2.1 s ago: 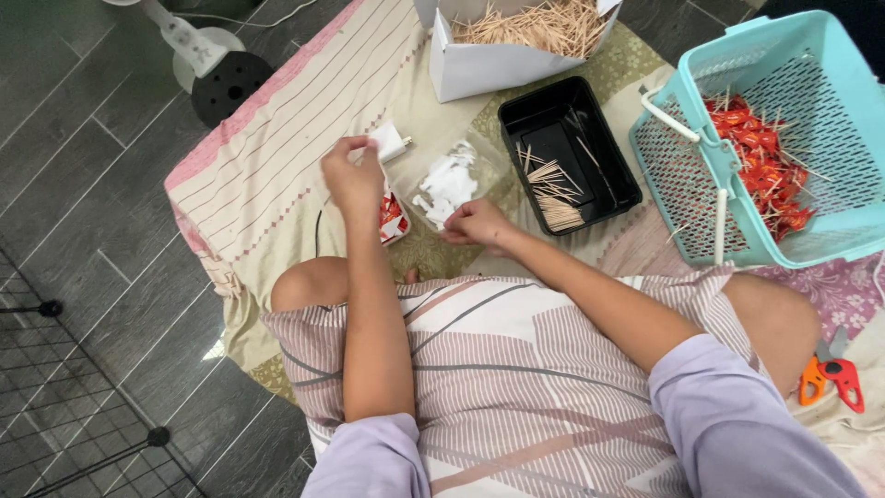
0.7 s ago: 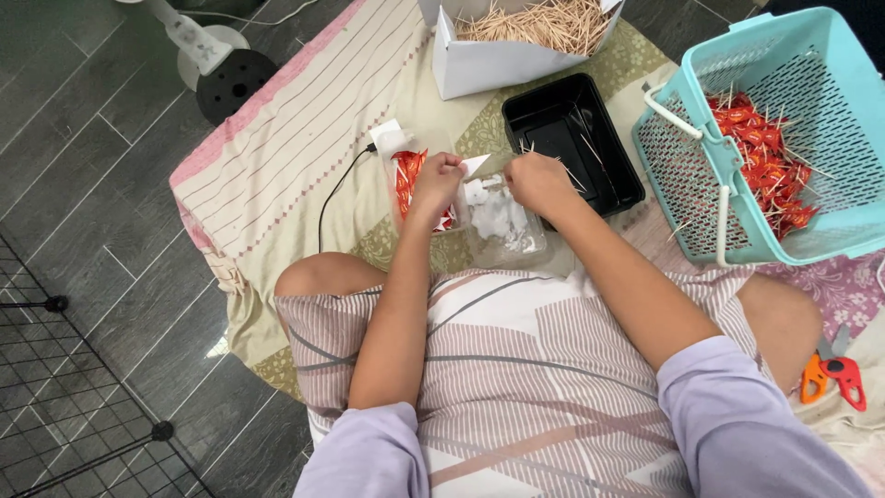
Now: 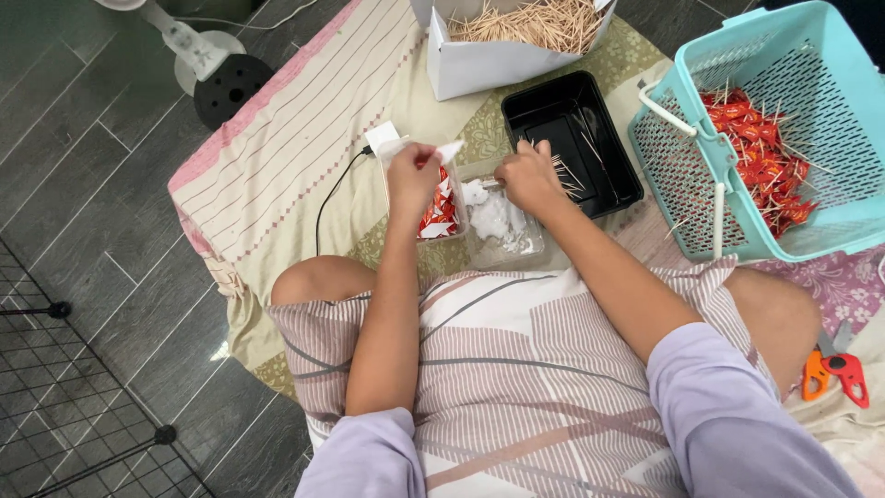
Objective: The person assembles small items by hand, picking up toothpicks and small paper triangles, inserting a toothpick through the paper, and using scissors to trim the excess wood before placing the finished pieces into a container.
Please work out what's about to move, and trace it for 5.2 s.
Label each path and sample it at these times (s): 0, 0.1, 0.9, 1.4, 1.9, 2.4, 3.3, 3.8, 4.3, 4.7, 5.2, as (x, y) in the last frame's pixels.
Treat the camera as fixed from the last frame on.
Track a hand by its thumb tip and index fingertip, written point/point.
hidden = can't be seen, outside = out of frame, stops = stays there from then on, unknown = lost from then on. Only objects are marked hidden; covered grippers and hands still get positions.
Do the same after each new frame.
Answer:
red and white paper flag: (448, 151) (447, 144) (494, 170) (493, 175) stops
wooden toothpick: hidden hidden (523, 173) (523, 173) (529, 163) (521, 165) (525, 158) (521, 178) (520, 173) (541, 138) (517, 179)
left hand: (438, 155)/(436, 153) (436, 149)/(433, 147) (487, 183)/(486, 175) (493, 189)/(495, 177) (492, 190)/(496, 177) (496, 190)/(499, 172) (500, 200)/(499, 162) (495, 191)/(472, 149) (497, 194)/(489, 153) (494, 199)/(486, 150) (495, 191)/(466, 144)
right hand: (508, 179)/(503, 184) (507, 180)/(502, 184) (538, 180)/(536, 177) (542, 178)/(540, 175) (547, 171)/(547, 168) (540, 171)/(538, 167) (546, 164)/(545, 161) (532, 180)/(528, 176) (532, 176)/(530, 173) (556, 152)/(556, 150) (531, 183)/(529, 179)

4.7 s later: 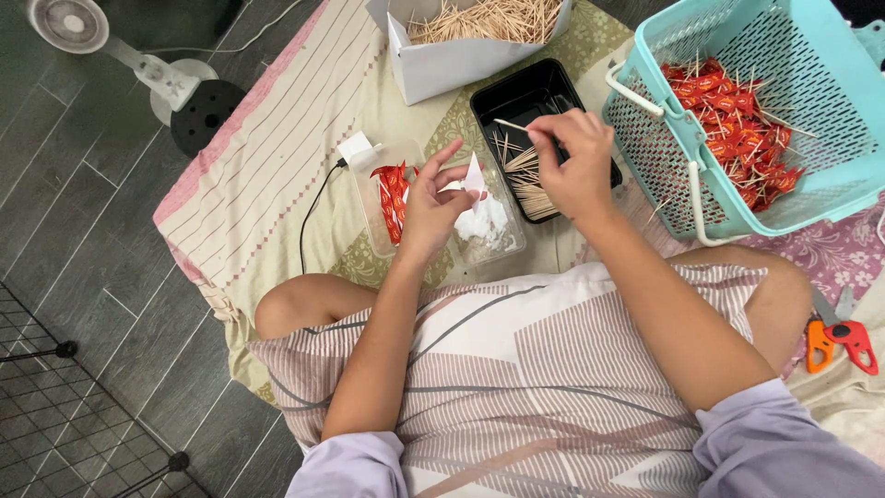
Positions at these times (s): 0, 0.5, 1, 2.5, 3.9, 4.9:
wooden toothpick: (513, 126) (493, 173) (494, 170) (492, 170) (492, 184) (492, 186)
left hand: (474, 195)/(460, 144) (473, 187)/(440, 139) (472, 190)/(443, 134) (466, 190)/(442, 136) (474, 194)/(419, 139) (474, 197)/(436, 141)
right hand: (530, 139)/(530, 137) (509, 175)/(506, 171) (509, 174)/(501, 168) (507, 172)/(505, 166) (503, 187)/(502, 180) (501, 192)/(500, 185)

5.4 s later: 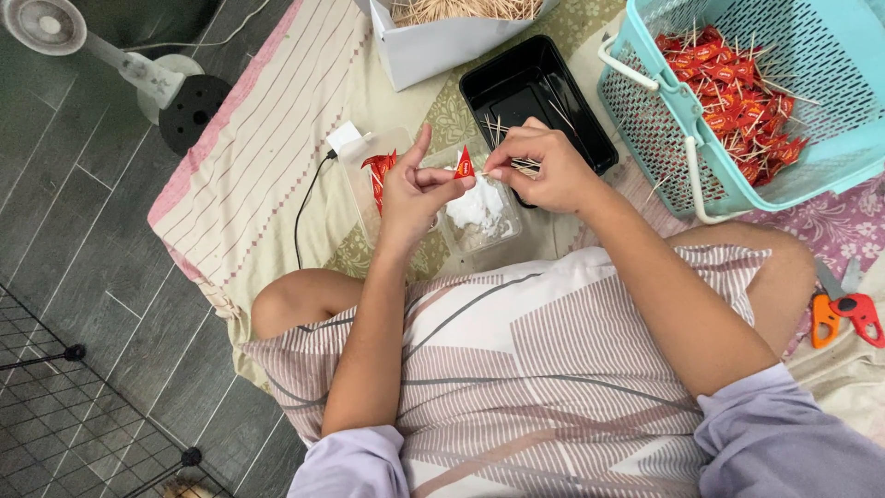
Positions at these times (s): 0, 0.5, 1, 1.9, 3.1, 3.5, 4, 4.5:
red and white paper flag: (465, 165) (463, 168) (463, 167) (463, 168) (465, 205) hidden hidden hidden
wooden toothpick: (483, 172) (483, 173) (484, 174) (483, 175) (483, 204) hidden hidden hidden
left hand: (465, 185)/(425, 126) (467, 183)/(428, 128) (464, 182)/(429, 133) (465, 184)/(428, 127) (435, 156)/(391, 113) (396, 142)/(394, 135) (392, 161)/(389, 161) (394, 183)/(389, 179)
right hand: (494, 177)/(492, 171) (495, 177)/(498, 172) (494, 178)/(497, 173) (494, 178)/(496, 174) (496, 201)/(492, 196) (786, 13)/(789, 5) (561, 100)/(564, 85) (530, 154)/(530, 151)

